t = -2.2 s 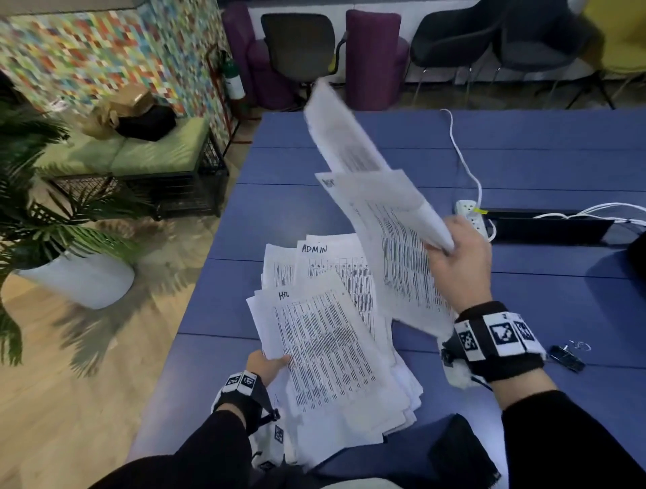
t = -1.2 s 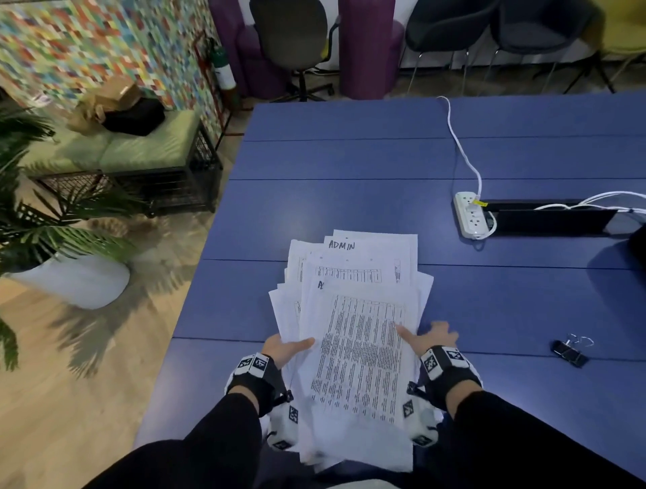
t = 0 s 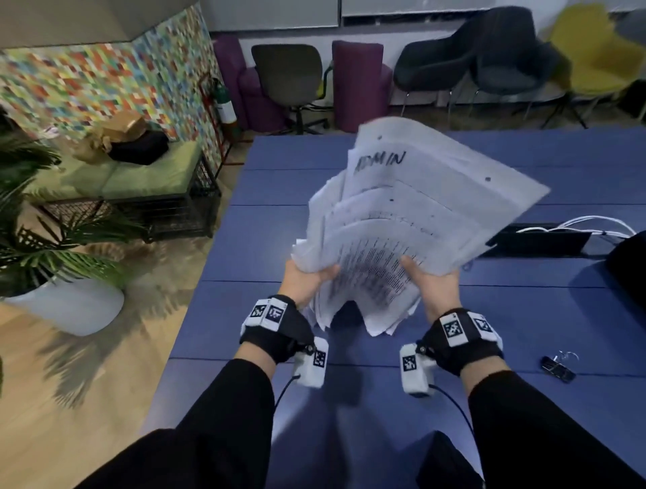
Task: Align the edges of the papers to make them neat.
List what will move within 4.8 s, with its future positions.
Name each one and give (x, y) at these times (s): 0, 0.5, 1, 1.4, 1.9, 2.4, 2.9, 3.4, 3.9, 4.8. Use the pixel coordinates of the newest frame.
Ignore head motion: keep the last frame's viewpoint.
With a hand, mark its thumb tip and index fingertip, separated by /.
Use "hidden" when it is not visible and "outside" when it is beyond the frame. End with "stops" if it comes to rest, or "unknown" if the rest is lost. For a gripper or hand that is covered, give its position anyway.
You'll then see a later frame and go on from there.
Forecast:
stack of printed papers: (389, 227) (391, 231) (381, 248) (389, 223) (384, 238) (366, 239) (377, 251) (382, 264) (391, 263) (361, 304)
left hand: (340, 269)/(332, 252) (334, 251)/(327, 242) (333, 260)/(324, 246) (331, 240)/(327, 231) (329, 203)/(326, 198) (306, 202)/(297, 202) (303, 170)/(307, 203) (343, 231)/(298, 188) (345, 252)/(334, 249) (342, 294)/(335, 265)
right hand: (400, 259)/(418, 246) (397, 265)/(408, 248) (405, 264)/(412, 244) (411, 246)/(422, 229) (400, 268)/(408, 240) (396, 263)/(404, 246) (398, 270)/(406, 244) (414, 251)/(420, 245) (434, 252)/(437, 240) (395, 281)/(391, 275)

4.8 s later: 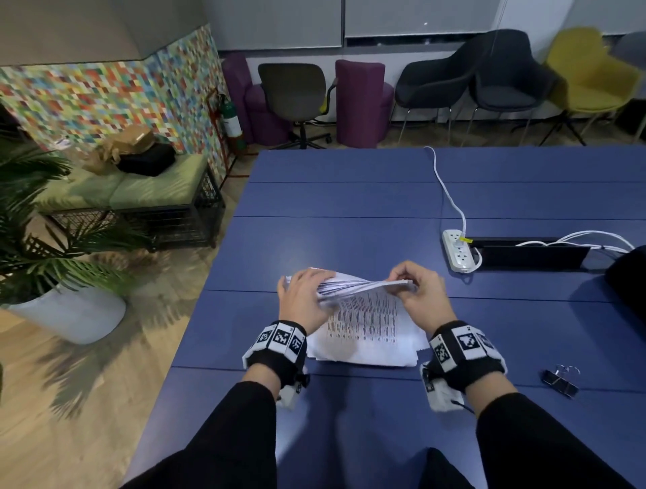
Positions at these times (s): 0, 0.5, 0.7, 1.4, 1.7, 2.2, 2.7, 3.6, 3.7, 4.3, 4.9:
stack of printed papers: (361, 315) (364, 318) (372, 276) (377, 288) (371, 291) (367, 284) (343, 304) (345, 273) (342, 271) (351, 287) (377, 320)
left hand: (343, 305)/(336, 276) (327, 266)/(325, 265) (306, 238)/(286, 209) (323, 259)/(324, 263) (334, 282)/(319, 274) (345, 267)/(318, 226) (299, 274)/(308, 274) (255, 264)/(262, 259) (246, 262)/(253, 252) (279, 324)/(271, 307) (305, 330)/(294, 313)
right hand: (395, 293)/(391, 287) (400, 300)/(402, 281) (414, 265)/(417, 251) (408, 259)/(416, 252) (391, 282)/(401, 266) (391, 284)/(399, 287) (378, 264)/(384, 264) (420, 300)/(410, 281) (419, 301)/(406, 282) (407, 304)/(413, 303) (420, 338)/(429, 323)

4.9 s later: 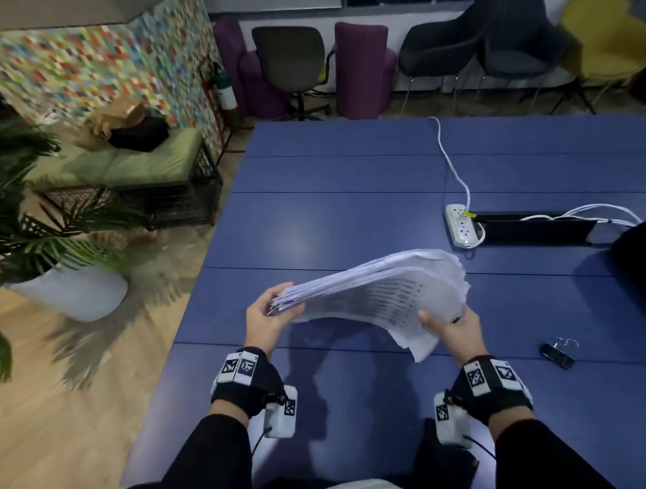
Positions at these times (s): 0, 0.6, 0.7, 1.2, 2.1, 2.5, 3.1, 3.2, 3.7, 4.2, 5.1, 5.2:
stack of printed papers: (378, 295) (362, 292) (363, 281) (363, 298) (359, 280) (358, 282) (363, 285) (359, 285) (367, 285) (360, 289) (357, 286) (355, 290)
left hand: (305, 306)/(294, 289) (275, 267)/(266, 259) (277, 268)/(267, 256) (298, 305)/(280, 291) (305, 295)/(296, 287) (303, 299)/(293, 288) (293, 298)/(293, 286) (292, 297)/(291, 289) (285, 299)/(297, 293) (300, 294)/(294, 285) (291, 253)/(280, 260) (285, 254)/(272, 261)
right hand: (421, 312)/(431, 298) (427, 290)/(432, 296) (429, 280)/(433, 289) (437, 244)/(434, 251) (433, 273)/(423, 246) (421, 285)/(425, 237) (429, 284)/(457, 236) (425, 277)/(428, 234) (425, 295)/(430, 282) (404, 309)/(413, 301) (406, 291)/(409, 286) (406, 296)/(412, 286)

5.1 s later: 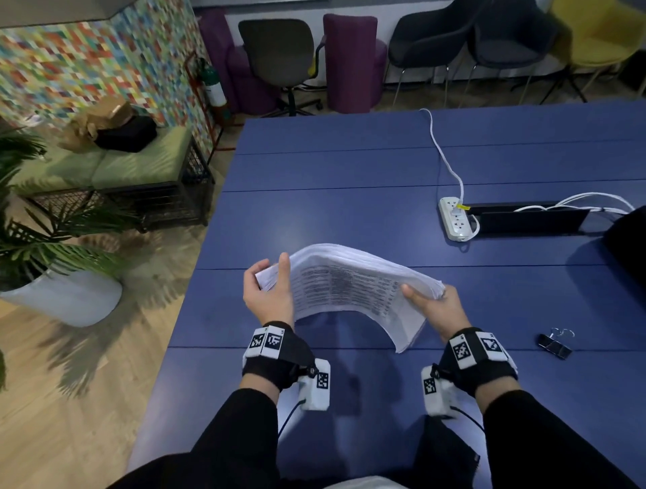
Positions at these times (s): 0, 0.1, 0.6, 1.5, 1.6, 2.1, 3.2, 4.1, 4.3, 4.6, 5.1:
stack of printed papers: (351, 284) (350, 289) (351, 282) (352, 273) (351, 262) (361, 292) (366, 281) (378, 290) (375, 291) (379, 248) (361, 277)
left hand: (283, 254)/(272, 261) (277, 255)/(264, 262) (274, 256)/(273, 255) (279, 278)/(261, 230) (255, 269)/(240, 219) (293, 288)/(284, 242) (313, 257)/(315, 241) (333, 243)/(336, 261) (334, 243)/(328, 259) (312, 254)/(326, 224) (342, 246)/(347, 245)
right hand: (401, 288)/(404, 282) (402, 293)/(407, 283) (398, 301)/(403, 285) (406, 273)/(409, 267) (417, 266)/(421, 255) (405, 266)/(410, 274) (418, 234)/(415, 225) (444, 231)/(423, 250) (411, 264)/(410, 255) (423, 230)/(430, 225) (376, 251)/(381, 254)

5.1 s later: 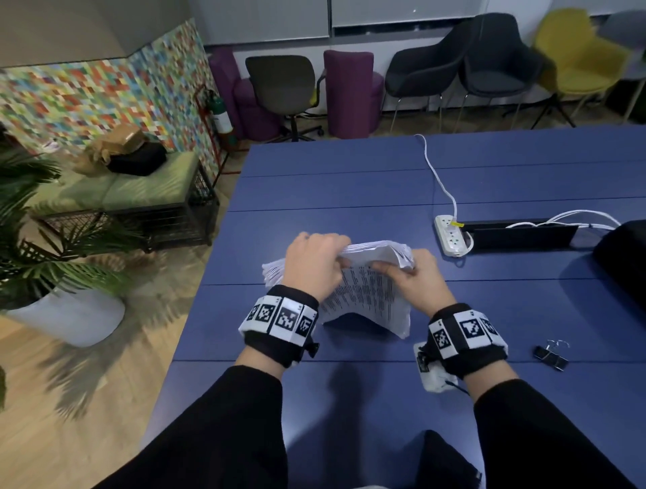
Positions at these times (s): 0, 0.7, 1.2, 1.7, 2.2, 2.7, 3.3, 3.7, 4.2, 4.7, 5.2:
stack of printed papers: (358, 285) (349, 287) (355, 300) (364, 317) (366, 317) (367, 308) (369, 306) (359, 298) (360, 283) (368, 283) (368, 297)
left hand: (341, 256)/(344, 256) (273, 264)/(270, 257) (309, 309)/(299, 296) (296, 318)/(297, 305) (291, 310)/(299, 297) (268, 309)/(278, 299) (332, 272)/(328, 269) (306, 267)/(309, 263) (320, 264)/(327, 247) (325, 270)/(329, 256) (317, 268)/(332, 257)
right hand: (371, 261)/(377, 265) (426, 277)/(420, 267) (407, 311)/(410, 293) (411, 311)/(419, 303) (416, 311)/(420, 288) (419, 302)/(419, 294) (406, 276)/(410, 280) (427, 268)/(420, 262) (397, 273)/(395, 262) (405, 275)/(401, 274) (399, 268)/(405, 263)

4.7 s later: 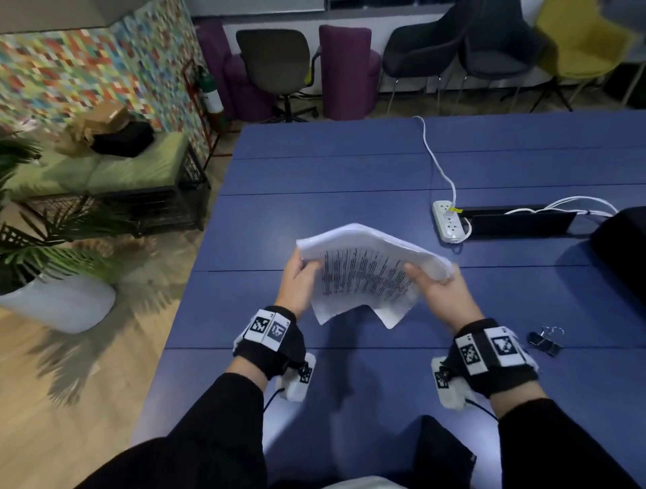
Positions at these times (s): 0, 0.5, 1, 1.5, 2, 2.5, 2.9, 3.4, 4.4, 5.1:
stack of printed papers: (367, 270) (367, 285) (366, 288) (338, 282) (359, 232) (360, 279) (359, 279) (357, 262) (370, 290) (365, 253)
left hand: (322, 257)/(327, 242) (314, 254)/(330, 243) (355, 236)/(346, 206) (253, 224)/(261, 210) (260, 234)/(254, 231) (285, 291)/(281, 274) (292, 285)/(292, 274) (298, 267)/(288, 253) (338, 255)/(345, 250) (306, 240)/(312, 228)
right hand: (405, 262)/(401, 261) (399, 255)/(406, 250) (388, 246)/(396, 265) (426, 277)/(434, 284) (425, 237)/(439, 221) (415, 274)/(425, 270) (419, 263)/(418, 264) (420, 274)/(416, 259) (407, 247)/(422, 269) (408, 244)/(407, 225)

